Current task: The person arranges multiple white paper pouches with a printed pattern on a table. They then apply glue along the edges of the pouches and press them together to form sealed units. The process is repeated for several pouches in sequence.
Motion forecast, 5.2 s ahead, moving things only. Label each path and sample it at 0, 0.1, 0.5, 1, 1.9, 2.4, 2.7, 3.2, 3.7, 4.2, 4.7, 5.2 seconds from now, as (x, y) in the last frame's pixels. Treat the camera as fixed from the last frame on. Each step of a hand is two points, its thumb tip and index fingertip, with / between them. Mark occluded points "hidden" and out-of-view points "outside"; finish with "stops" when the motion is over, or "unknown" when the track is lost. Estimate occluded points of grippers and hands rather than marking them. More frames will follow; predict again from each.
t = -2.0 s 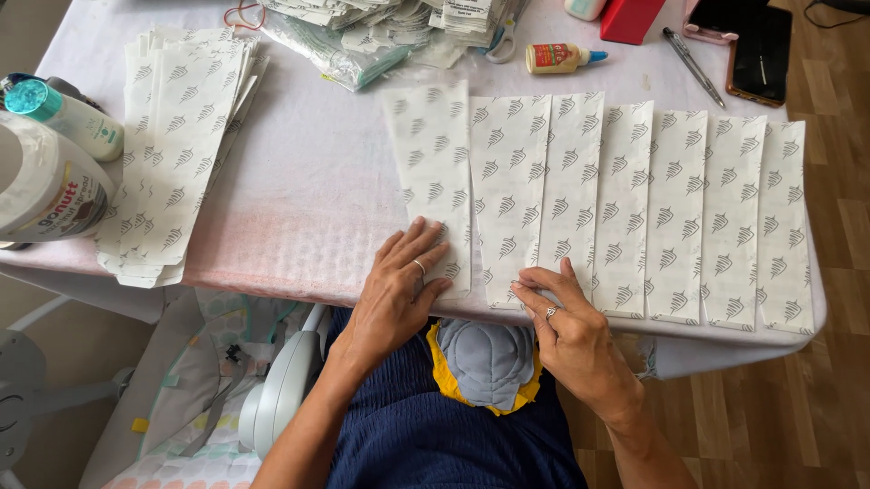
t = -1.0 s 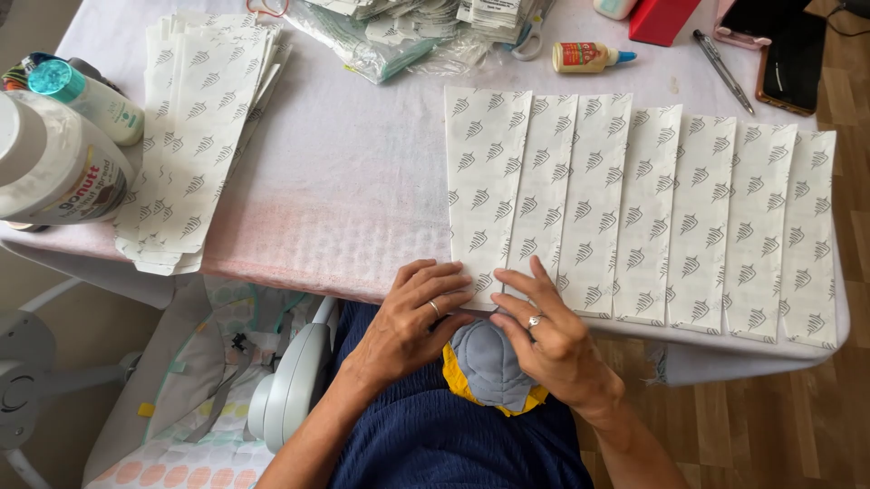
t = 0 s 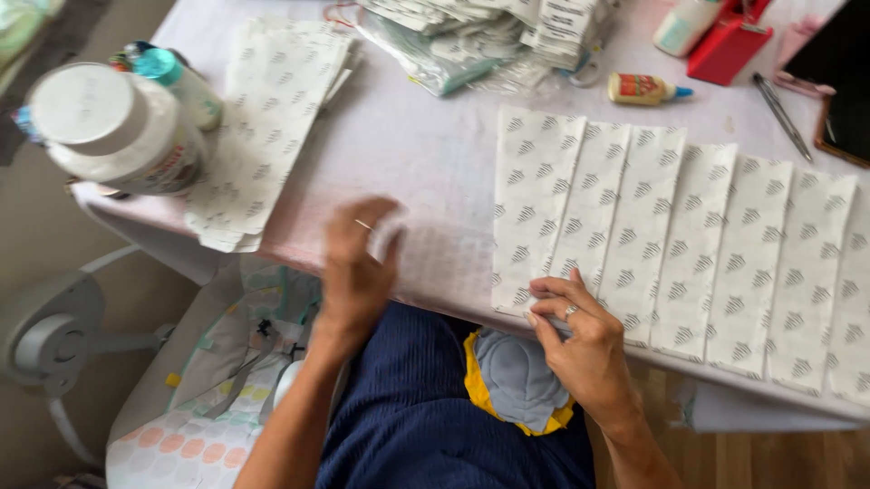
white printed paper pouch: hidden hidden (407, 162) (489, 191) (478, 192) (475, 188) (477, 188) (476, 187) (470, 198) stops
white printed paper pouch: hidden hidden (327, 138) (385, 156) (385, 156) (385, 156) (385, 156) (385, 156) (389, 157) (412, 173) (448, 186) (445, 190)
white printed paper pouch: hidden hidden (283, 154) (318, 162) stops
left hand: (396, 229)/(395, 210) (326, 189)/(300, 160) (420, 237)/(375, 191) (447, 282)/(464, 235) (457, 295)/(453, 285) (446, 295)/(446, 288) (451, 283)/(446, 288) (440, 279)/(447, 278) (433, 258)/(412, 226) (425, 267)/(426, 243) (452, 300)/(431, 251) (429, 313)/(430, 263)
right hand: (529, 309)/(532, 313) (529, 310)/(530, 314) (525, 311)/(527, 311) (529, 313)/(521, 299) (487, 309)/(486, 291) (470, 301)/(469, 296) (465, 292)/(475, 295) (468, 292)/(470, 286) (472, 292)/(467, 279) (471, 293)/(466, 280) (477, 294)/(465, 278) (452, 297)/(447, 277)

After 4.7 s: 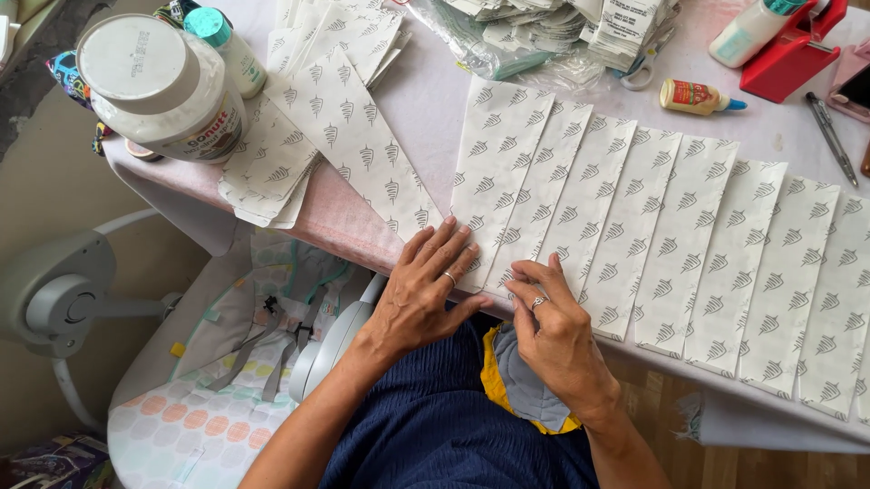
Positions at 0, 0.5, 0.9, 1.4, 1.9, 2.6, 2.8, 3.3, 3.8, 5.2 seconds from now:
white printed paper pouch: (496, 183) (493, 187) (477, 186) (474, 172) (470, 177) (469, 177) (470, 178) (474, 180) (472, 168) (477, 165)
clear plastic bag with teal contents: (483, 49) (483, 49) (483, 49) (478, 35) stops
left hand: (491, 299)/(477, 248) (470, 311)/(473, 260) (473, 295)/(470, 259) (482, 205)/(480, 172) (449, 226)/(446, 203) (443, 249)/(444, 229) (440, 254)/(442, 241) (455, 270)/(457, 250) (453, 270)/(454, 257) (421, 248)/(439, 245)
right hand: (519, 296)/(509, 279) (494, 296)/(490, 277) (529, 159)/(528, 146) (520, 49)/(525, 60) (517, 65)/(516, 42) (514, 65)/(508, 48) (538, 62)/(509, 42) (531, 188)/(517, 172) (479, 281)/(479, 273) (468, 274)/(468, 269)

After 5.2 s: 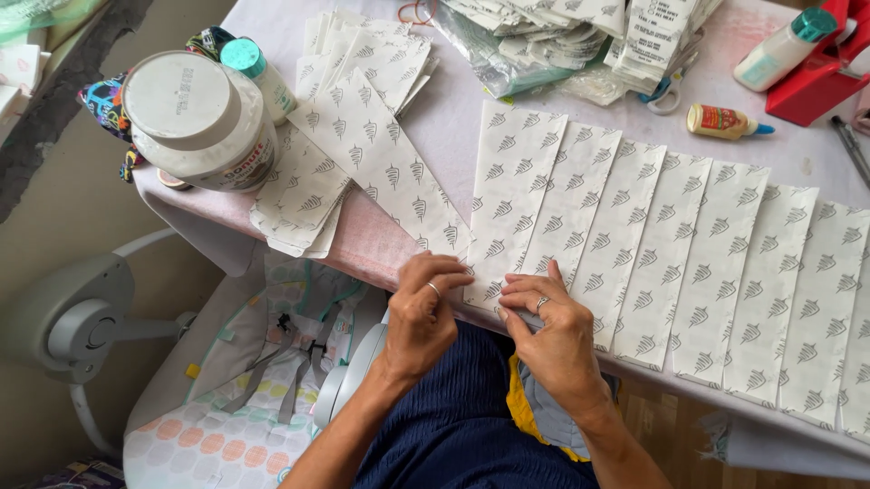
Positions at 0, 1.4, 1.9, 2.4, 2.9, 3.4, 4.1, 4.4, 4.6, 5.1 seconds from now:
white printed paper pouch: (378, 163) (389, 157) (403, 169) (460, 181) (476, 190) (464, 198) stops
left hand: (452, 280)/(471, 277) (422, 206)/(419, 189) (448, 216)/(422, 189) (456, 221)/(451, 201) (474, 242)/(470, 207) (423, 295)/(423, 289) (437, 281)/(428, 278) (420, 270)/(424, 269) (364, 217)/(365, 208) (344, 185)/(332, 193)
right hand: (500, 306)/(500, 301) (500, 308)/(499, 302) (502, 309)/(501, 301) (502, 310)/(501, 302) (508, 310)/(497, 298) (438, 309)/(446, 295) (448, 288)/(455, 289) stops

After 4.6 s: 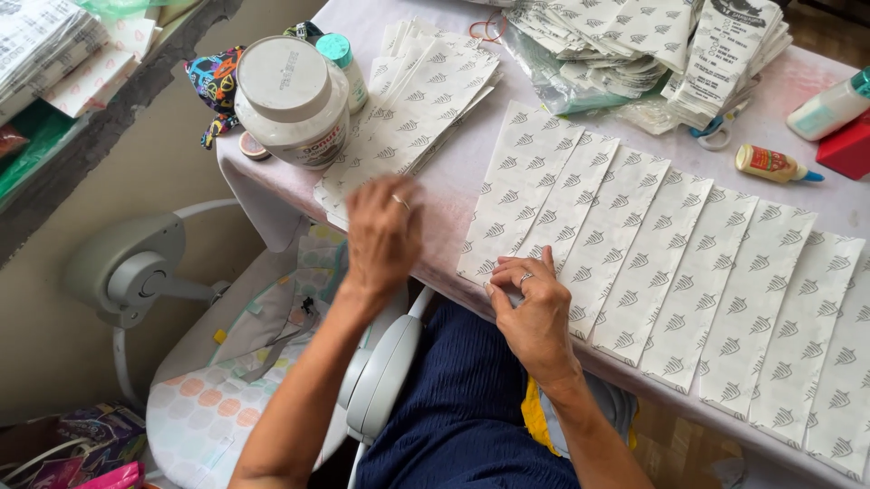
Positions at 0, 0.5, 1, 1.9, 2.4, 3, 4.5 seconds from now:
white printed paper pouch: (412, 120) (417, 117) (474, 139) (487, 165) (483, 168) (481, 174) (472, 180)
left hand: (417, 205)/(419, 196) (399, 176)/(386, 181) (454, 209)/(443, 201) (468, 233)/(467, 212) (440, 252)/(443, 236) (425, 259)/(428, 250) (450, 255)/(439, 237)
right hand: (489, 285)/(493, 285) (487, 286)/(491, 286) (488, 284)/(493, 284) (489, 282)/(489, 277) (479, 272)/(479, 263) (437, 269)/(445, 262) (460, 273)/(469, 261)

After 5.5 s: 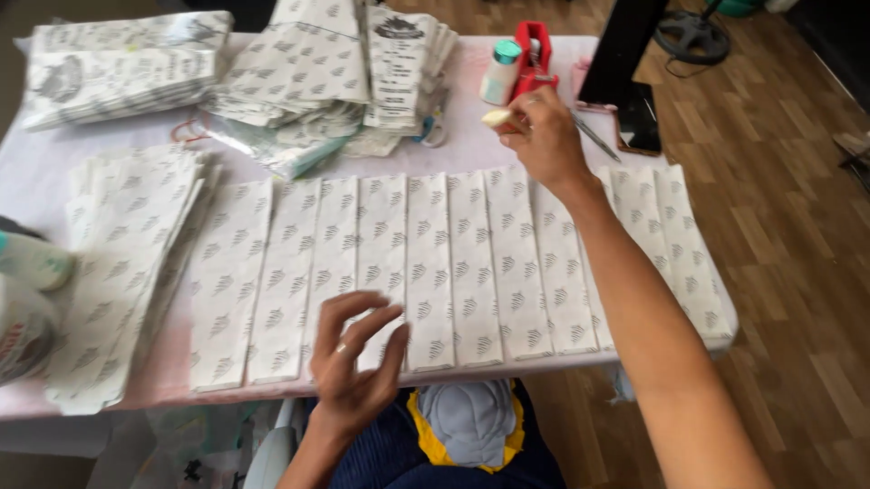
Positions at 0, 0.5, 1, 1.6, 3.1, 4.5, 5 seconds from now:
small glue bottle with blue tip: (506, 120) (837, 326) (809, 355) (795, 349) (793, 384) (770, 380) (762, 377)
left hand: (400, 324)/(397, 312) (677, 309)/(685, 302) (694, 334)/(684, 332) (694, 361)/(696, 324) (695, 362)/(698, 326) (680, 323)/(696, 320) (675, 319)/(696, 319)
right hand: (504, 141)/(510, 121) (830, 325)/(865, 317) (807, 357)/(834, 355) (794, 350)/(815, 348) (765, 388)/(794, 384) (747, 386)/(771, 384) (763, 392)/(750, 383)

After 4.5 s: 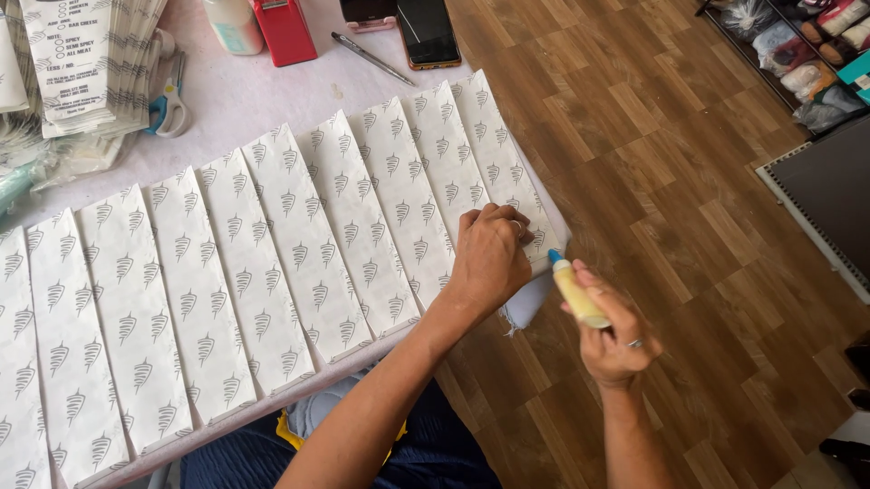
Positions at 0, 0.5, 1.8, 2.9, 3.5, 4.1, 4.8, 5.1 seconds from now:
small glue bottle with blue tip: (578, 292) (558, 298) (614, 243) (608, 248) (582, 259) (568, 266) (572, 260) (577, 264)
left hand: (512, 247)/(528, 237) (507, 245)/(528, 237) (511, 244)/(524, 238) (507, 240)/(524, 247) (491, 280)/(488, 262) (496, 289)/(491, 261) (474, 262)/(491, 257) (442, 275)/(446, 270)
right hand: (567, 301)/(585, 292) (570, 308)/(557, 303) (620, 239)/(634, 235) (606, 246)/(627, 243) (593, 260)/(609, 250) (565, 269)/(587, 253) (578, 261)/(597, 248) (584, 264)/(601, 252)

